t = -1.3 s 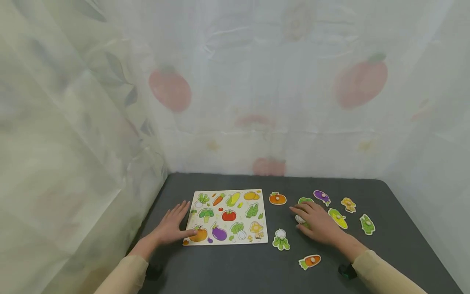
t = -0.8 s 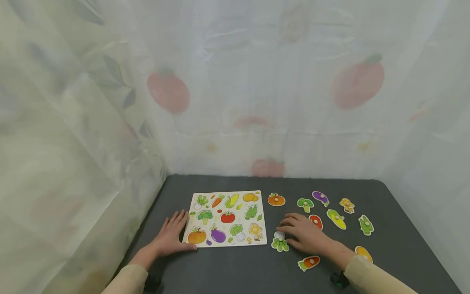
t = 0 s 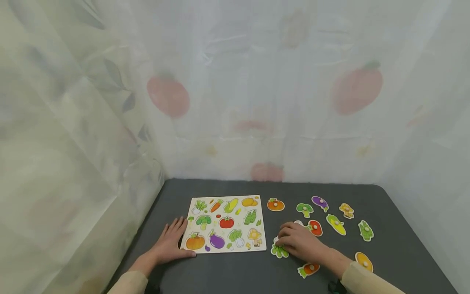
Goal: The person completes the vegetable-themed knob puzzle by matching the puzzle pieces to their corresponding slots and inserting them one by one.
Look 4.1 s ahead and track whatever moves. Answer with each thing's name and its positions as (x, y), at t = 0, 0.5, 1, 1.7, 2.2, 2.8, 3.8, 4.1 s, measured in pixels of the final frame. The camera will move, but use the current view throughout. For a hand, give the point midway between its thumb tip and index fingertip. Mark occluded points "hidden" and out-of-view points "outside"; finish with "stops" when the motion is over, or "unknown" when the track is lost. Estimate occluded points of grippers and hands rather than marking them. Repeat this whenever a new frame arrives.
white radish puzzle piece with green leaves: (280, 247) (280, 247) (281, 242) (280, 242) (279, 242) (279, 242) (255, 217) (247, 211)
right hand: (274, 249) (274, 247) (277, 245) (277, 245) (276, 245) (276, 245) (253, 219) (238, 212)

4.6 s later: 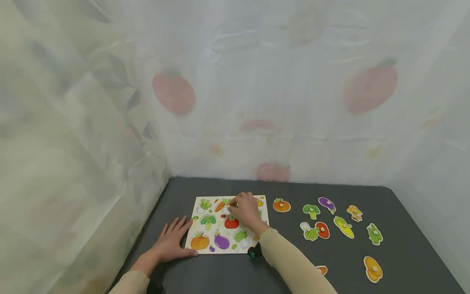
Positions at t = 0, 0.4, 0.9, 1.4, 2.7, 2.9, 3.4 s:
white radish puzzle piece with green leaves: (230, 207) (221, 206) (212, 205) (206, 207) stops
right hand: (223, 208) (216, 206) (206, 205) (201, 207) (197, 207) (196, 207) (213, 196)

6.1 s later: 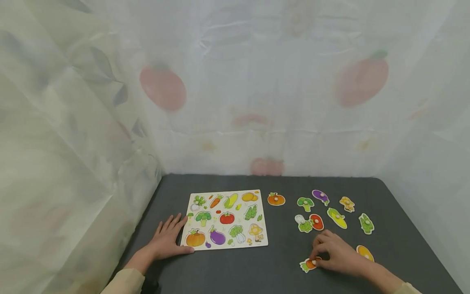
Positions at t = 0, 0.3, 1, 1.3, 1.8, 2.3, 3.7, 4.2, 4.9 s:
orange carrot puzzle piece: (311, 264) (309, 263) (296, 249) (296, 250) (296, 250) (296, 249) (296, 250) (296, 250) (275, 210)
right hand: (308, 265) (307, 265) (292, 254) (291, 254) (292, 253) (292, 254) (291, 254) (291, 254) (270, 214)

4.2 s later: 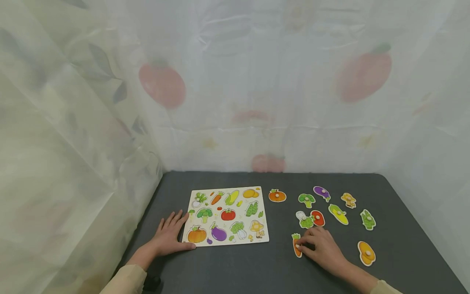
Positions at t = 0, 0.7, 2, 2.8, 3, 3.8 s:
orange carrot puzzle piece: (297, 246) (276, 207) (218, 198) stops
right hand: (292, 250) (271, 211) (214, 198) (210, 199) (210, 200) (212, 196)

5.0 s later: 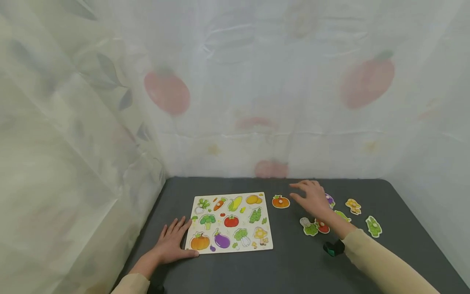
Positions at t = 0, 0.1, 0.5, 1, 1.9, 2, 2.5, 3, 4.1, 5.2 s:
right hand: (286, 191) (295, 193) (322, 197) (337, 209) (342, 223) (342, 223) (341, 223) (341, 222) (340, 225) (338, 224)

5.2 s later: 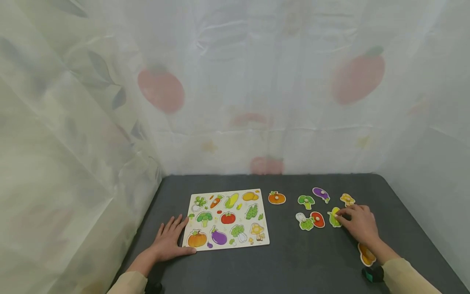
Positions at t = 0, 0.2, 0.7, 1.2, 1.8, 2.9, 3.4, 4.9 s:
yellow corn puzzle piece: (336, 216) (336, 215) (314, 203) (285, 196) (264, 194) (234, 200) stops
right hand: (333, 219) (332, 216) (312, 206) (282, 199) (259, 195) (230, 200) (228, 201) (227, 201)

